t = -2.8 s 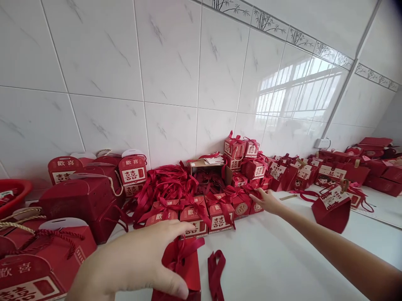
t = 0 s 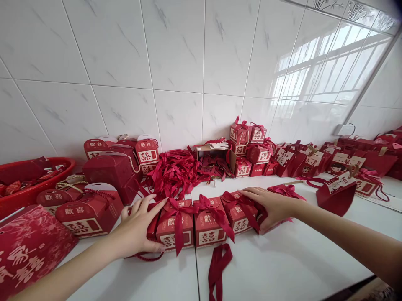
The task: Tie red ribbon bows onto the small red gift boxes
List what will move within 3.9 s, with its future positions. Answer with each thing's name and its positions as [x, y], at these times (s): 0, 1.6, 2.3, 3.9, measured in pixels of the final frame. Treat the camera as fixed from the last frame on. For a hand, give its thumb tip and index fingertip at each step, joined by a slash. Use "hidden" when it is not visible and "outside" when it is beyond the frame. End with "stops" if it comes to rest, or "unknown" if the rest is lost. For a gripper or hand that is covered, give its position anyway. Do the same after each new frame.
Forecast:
red gift box with bow and red cord handle: [139, 230] [145, 234] [171, 231] [174, 226]
red double-happiness gift box with bow: [175, 224] [180, 229] [202, 227] [202, 223]
red double-happiness gift box with bow: [210, 222] [215, 216] [237, 213] [237, 210]
red double-happiness gift box with bow: [239, 213] [244, 217] [263, 213] [259, 210]
red gift box with round emblem and bow: [265, 214] [270, 217] [287, 211] [283, 208]
red gift box with round emblem and bow: [286, 203] [294, 211] [309, 208] [307, 204]
folded red ribbon: [218, 268] [75, 294] [87, 263] [87, 263]
left hand: [163, 248]/[164, 201] outside/[85, 287] [169, 186]/[183, 188] unknown
right hand: [262, 232]/[239, 193] [134, 245]/[126, 224] [170, 242]/[157, 226] [178, 230]/[164, 220]

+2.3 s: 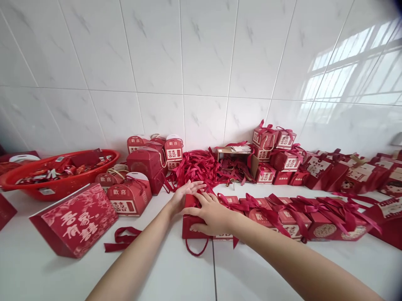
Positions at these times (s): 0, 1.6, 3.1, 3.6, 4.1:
red gift box with bow and red cord handle: [195, 219] [198, 214] [239, 207] [263, 202] [282, 200]
red double-happiness gift box with bow: [226, 217] [227, 214] [264, 209] [290, 206] [311, 204]
red double-happiness gift box with bow: [259, 215] [260, 211] [294, 206] [323, 207] [343, 207]
red double-happiness gift box with bow: [289, 219] [285, 214] [318, 210] [346, 210] [366, 209]
red gift box with round emblem and bow: [320, 222] [316, 215] [348, 211] [379, 212] [400, 212]
red gift box with round emblem and bow: [351, 222] [348, 218] [385, 217] outside outside
right hand: [192, 230]/[181, 214] [200, 221]/[187, 209] [241, 217]/[231, 205] [255, 196]/[256, 201] [269, 189]/[275, 197]

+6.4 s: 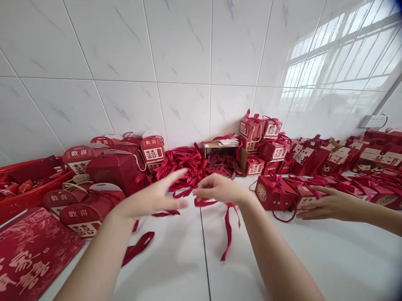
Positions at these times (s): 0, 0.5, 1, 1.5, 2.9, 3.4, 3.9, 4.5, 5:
red floral gift bag with calligraphy: [33, 255] [33, 255] [33, 255] [33, 255] [33, 255] [100, 227] [169, 197] [162, 177] [168, 178]
long red ribbon: [201, 201] [208, 181] [241, 193] hidden [253, 203] [239, 210] [229, 208] stops
narrow red ribbon: [227, 219] [227, 203] [227, 203] [227, 203] hidden hidden hidden hidden hidden
left hand: [186, 199]/[184, 175] [185, 180]/[177, 190] [187, 203]/[177, 214] unknown
right hand: [195, 193]/[208, 200] [237, 170]/[246, 186] [329, 153]/[311, 183] [295, 191]/[275, 201] [250, 147]/[243, 152] [242, 153]/[238, 155] [193, 181]/[201, 142] [226, 158]/[226, 159] [226, 155]/[227, 154]

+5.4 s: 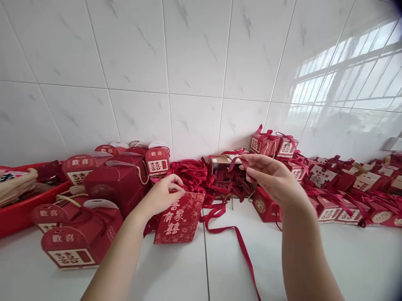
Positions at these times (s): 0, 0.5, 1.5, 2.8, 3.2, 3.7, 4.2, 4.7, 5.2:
red floral gift bag with calligraphy: [179, 218] [140, 229] [140, 229] [140, 229] [140, 229] [169, 226] [214, 219] [218, 232] [211, 249]
dark red handle strap with stud: [236, 162] [230, 182] [236, 213] outside outside [239, 268] hidden hidden hidden
left hand: [188, 191]/[183, 187] [206, 192]/[209, 189] [218, 220]/[229, 222] [221, 263]/[238, 282] [241, 257]/[234, 270] [161, 219]/[159, 199] [202, 186]/[187, 177] [203, 193]/[196, 172] [200, 200]/[202, 192]
right hand: [247, 168]/[241, 157] [253, 221]/[246, 200] [225, 227]/[224, 204] [243, 295]/[244, 281] [245, 277]/[247, 267] [236, 230]/[241, 229] [216, 202]/[217, 203] [220, 205]/[220, 206] [221, 204]/[222, 205]

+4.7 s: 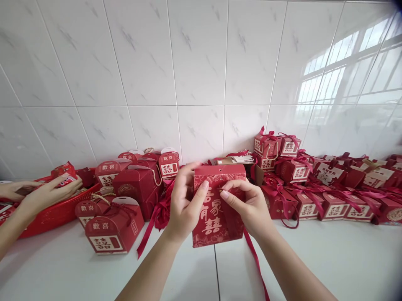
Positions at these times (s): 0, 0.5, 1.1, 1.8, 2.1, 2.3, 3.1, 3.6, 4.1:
red floral gift bag with calligraphy: [217, 206] [214, 214] [226, 212] [228, 213] [232, 213] [233, 204] [219, 214] [226, 211] [218, 214]
dark red handle strap with stud: hidden hidden hidden hidden hidden [205, 190] [204, 195] [203, 201] [210, 222]
left hand: [207, 183]/[202, 167] [206, 187]/[207, 182] [230, 206]/[212, 187] [230, 199]/[211, 189] [216, 195]/[212, 180] [211, 193]/[205, 196] [206, 196]/[213, 188] [217, 198]/[215, 199] [222, 225]/[215, 214]
right hand: [221, 192]/[222, 194] [222, 191]/[222, 192] [227, 189]/[238, 195] [226, 194]/[234, 195] [230, 188]/[243, 191] [237, 179]/[251, 186] [224, 221]/[232, 221] [229, 214]/[236, 215] [225, 217]/[232, 216]

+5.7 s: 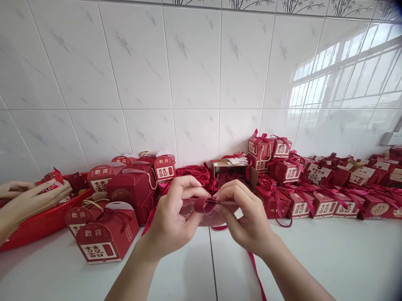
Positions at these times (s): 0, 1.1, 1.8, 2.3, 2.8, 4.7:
red floral gift bag with calligraphy: [209, 212] hidden hidden [304, 166] stops
long red ribbon: [254, 266] [254, 266] [254, 266] [221, 229] [238, 238] [229, 225]
dark red handle strap with stud: [203, 205] hidden hidden [299, 149] stops
red arched gift box with cord handle: [107, 234] [107, 234] [107, 234] [107, 234] hidden [185, 241]

